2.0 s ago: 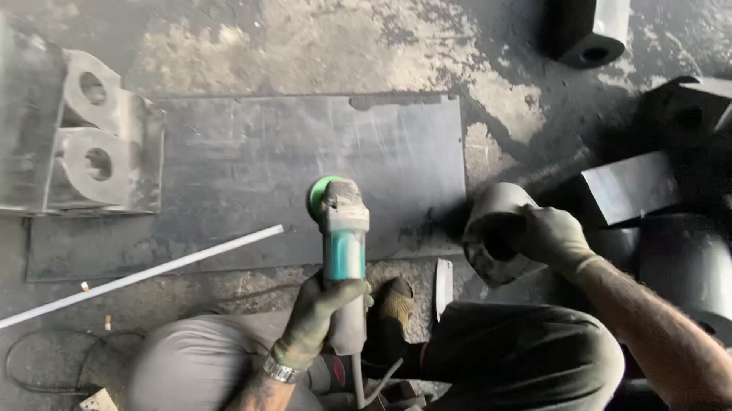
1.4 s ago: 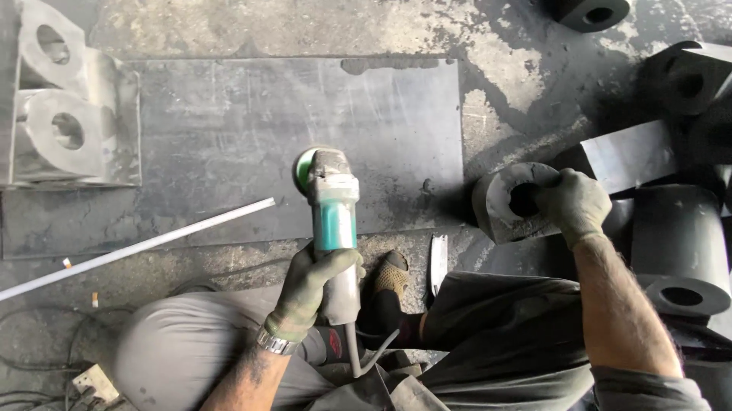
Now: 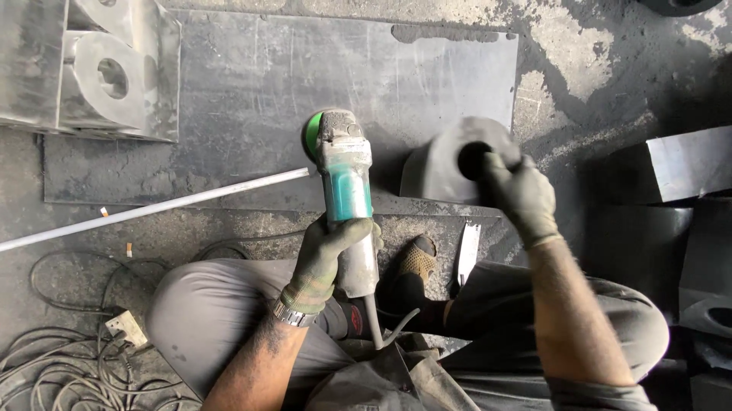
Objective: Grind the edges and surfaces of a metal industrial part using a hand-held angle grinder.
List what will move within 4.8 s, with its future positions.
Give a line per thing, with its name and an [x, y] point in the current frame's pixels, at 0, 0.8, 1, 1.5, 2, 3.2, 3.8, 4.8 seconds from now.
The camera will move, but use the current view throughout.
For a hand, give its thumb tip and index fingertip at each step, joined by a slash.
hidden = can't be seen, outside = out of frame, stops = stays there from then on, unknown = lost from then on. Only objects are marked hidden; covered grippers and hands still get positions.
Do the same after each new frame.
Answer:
teal angle grinder with green disc: [347, 185] [332, 180] [340, 181] [474, 261] [577, 318] [493, 320] [452, 309] [465, 306]
arched metal block with round hole: [463, 163] [474, 171] [481, 166] [481, 166] [479, 175] [440, 185] stops
left hand: [364, 224]/[372, 223] [353, 217]/[359, 203] [356, 218]/[364, 205] [480, 322]/[473, 300] [484, 233]/[474, 182] [431, 243]/[420, 227] [434, 387]/[443, 372] [447, 372]/[453, 369]
right hand: [491, 161]/[515, 168] [414, 195]/[411, 148] [550, 158]/[580, 161] [483, 294]/[467, 266] [585, 337]/[556, 312] [495, 328]/[481, 309] [443, 320]/[436, 306] [458, 314]/[449, 304]

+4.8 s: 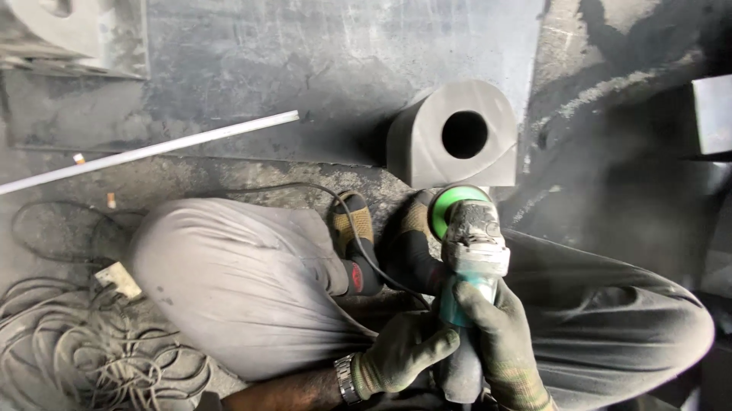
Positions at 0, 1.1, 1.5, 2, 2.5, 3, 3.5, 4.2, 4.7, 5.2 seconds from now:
teal angle grinder with green disc: [472, 277] [577, 289] [541, 268] [512, 272] [520, 276] [520, 281] [514, 281] [467, 278] [462, 281] [475, 265]
left hand: [447, 343]/[453, 339] [546, 385]/[528, 356] [527, 342]/[514, 343] [494, 349]/[496, 342] [503, 354]/[509, 343] [497, 343]/[503, 343] [487, 354]/[493, 345] [469, 359]/[468, 353] [473, 359]/[463, 361] [475, 344]/[472, 347]
right hand: [465, 289]/[455, 274] [583, 306]/[564, 286] [530, 275]/[528, 262] [499, 277]/[499, 264] [508, 284]/[506, 269] [506, 286]/[504, 275] [499, 288]/[497, 279] [449, 294]/[455, 262] [446, 297]/[454, 258] [460, 283]/[463, 259]

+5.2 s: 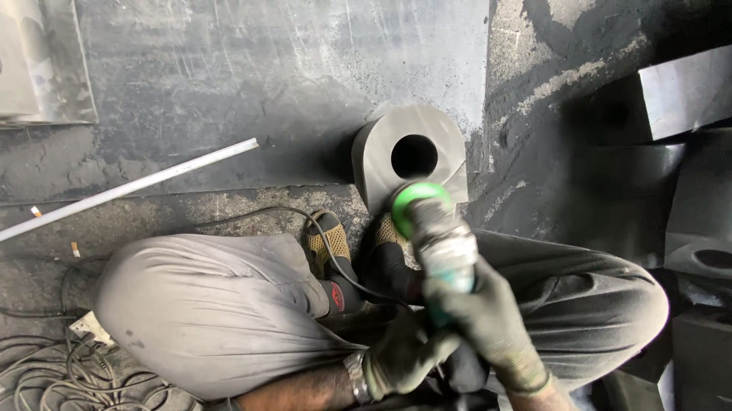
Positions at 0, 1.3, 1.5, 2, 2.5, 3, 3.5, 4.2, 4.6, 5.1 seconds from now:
teal angle grinder with green disc: [447, 268] [436, 276] [425, 237] [425, 231] [423, 243] [448, 282] [455, 282] [437, 268] [428, 256] [437, 272]
left hand: [453, 347]/[452, 348] [451, 357]/[446, 355] [441, 309]/[433, 323] [440, 312]/[436, 314] [434, 313]/[435, 315] [454, 362]/[447, 365] [466, 365]/[468, 358] [456, 351]/[451, 350] [443, 331]/[439, 334] [453, 356]/[443, 361]
right hand: [432, 289]/[435, 263] [425, 299]/[424, 265] [409, 252]/[412, 229] [406, 250]/[412, 227] [408, 263]/[408, 238] [433, 303]/[436, 277] [440, 304]/[444, 277] [422, 295]/[426, 262] [409, 281]/[415, 252] [424, 299]/[426, 269]

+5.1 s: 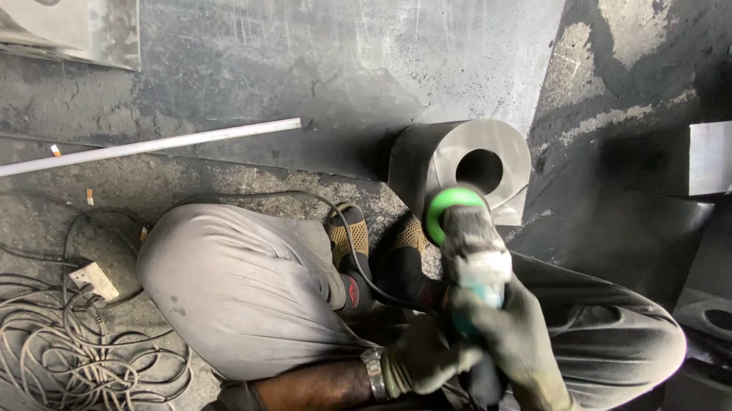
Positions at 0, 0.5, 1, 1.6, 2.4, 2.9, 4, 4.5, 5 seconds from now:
teal angle grinder with green disc: [477, 281] [493, 306] [489, 288] [527, 310] [478, 303] [566, 321] [519, 293] stops
arched metal block with round hole: [469, 170] [469, 170] [469, 170] [469, 170] [469, 170] [483, 161] [471, 172] stops
left hand: [481, 367]/[467, 369] [481, 384]/[469, 384] [480, 365]/[478, 354] [502, 400]/[510, 371] [471, 375]/[457, 368] [482, 152]/[450, 100] [454, 125]/[471, 113] stops
right hand: [466, 305]/[466, 276] [476, 323]/[482, 300] [474, 309]/[476, 285] [498, 331]/[519, 303] [462, 330]/[482, 284] [545, 334]/[550, 313] [492, 315]/[506, 288] stops

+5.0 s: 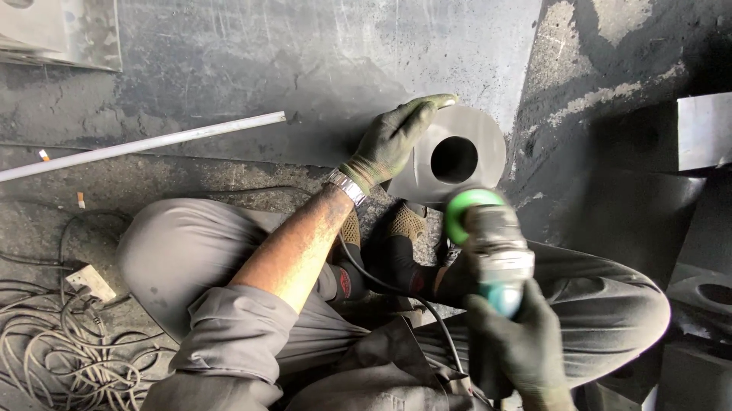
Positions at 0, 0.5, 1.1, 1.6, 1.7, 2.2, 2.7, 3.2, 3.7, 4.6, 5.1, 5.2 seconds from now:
teal angle grinder with green disc: [499, 277] [547, 300] [470, 291] [454, 280] [462, 286] [466, 283] [474, 293] [477, 290] [479, 283] [507, 247] [501, 247] [468, 271]
arched metal block with round hole: [452, 159] [457, 163] [431, 159] stops
left hand: [428, 109]/[448, 99] [460, 146]/[445, 114] [436, 142]/[462, 101] [447, 108]/[449, 98] stops
right hand: [474, 302]/[490, 273] [520, 316]/[530, 296] [445, 316]/[468, 280] [440, 311]/[458, 269] [441, 316]/[459, 273] [446, 315]/[467, 272] [452, 321]/[470, 279] [455, 320]/[472, 278] [459, 314]/[475, 273] [485, 282]/[501, 242] [480, 286]/[494, 247] [457, 307]/[474, 252]

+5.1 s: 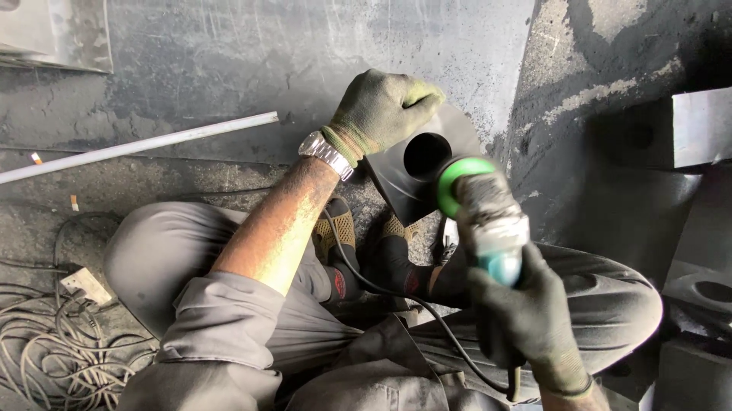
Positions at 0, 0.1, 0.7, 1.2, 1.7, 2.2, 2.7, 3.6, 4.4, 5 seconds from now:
teal angle grinder with green disc: [496, 245] [464, 270] [455, 269] [474, 279] [485, 278] [489, 273] [503, 247] [484, 265] [476, 276] [533, 279]
right hand: [475, 284]/[489, 246] [452, 306]/[469, 250] [443, 304]/[460, 257] [463, 312]/[476, 269] [468, 315]/[483, 267] [470, 308]/[484, 261] [479, 284]/[495, 238] [471, 302]/[483, 249] [466, 310]/[471, 251] [525, 310]/[521, 276]

